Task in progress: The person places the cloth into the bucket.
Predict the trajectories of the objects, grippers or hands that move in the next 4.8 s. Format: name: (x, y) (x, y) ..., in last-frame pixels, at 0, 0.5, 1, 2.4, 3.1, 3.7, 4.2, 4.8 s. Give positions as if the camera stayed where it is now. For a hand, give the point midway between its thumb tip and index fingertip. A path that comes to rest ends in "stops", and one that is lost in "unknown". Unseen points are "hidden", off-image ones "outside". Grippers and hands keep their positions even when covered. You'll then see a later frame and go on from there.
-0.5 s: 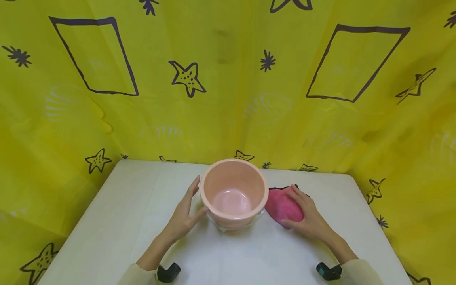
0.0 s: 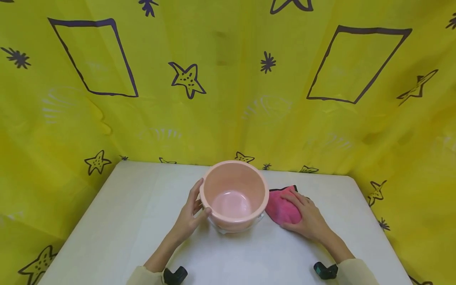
pink cloth with black trim: (284, 207) (283, 208) (287, 207) (239, 176) (224, 193) (228, 198) (231, 205) (231, 205)
right hand: (284, 210) (286, 211) (291, 207) (246, 177) (224, 195) (223, 196) (228, 184) (240, 178)

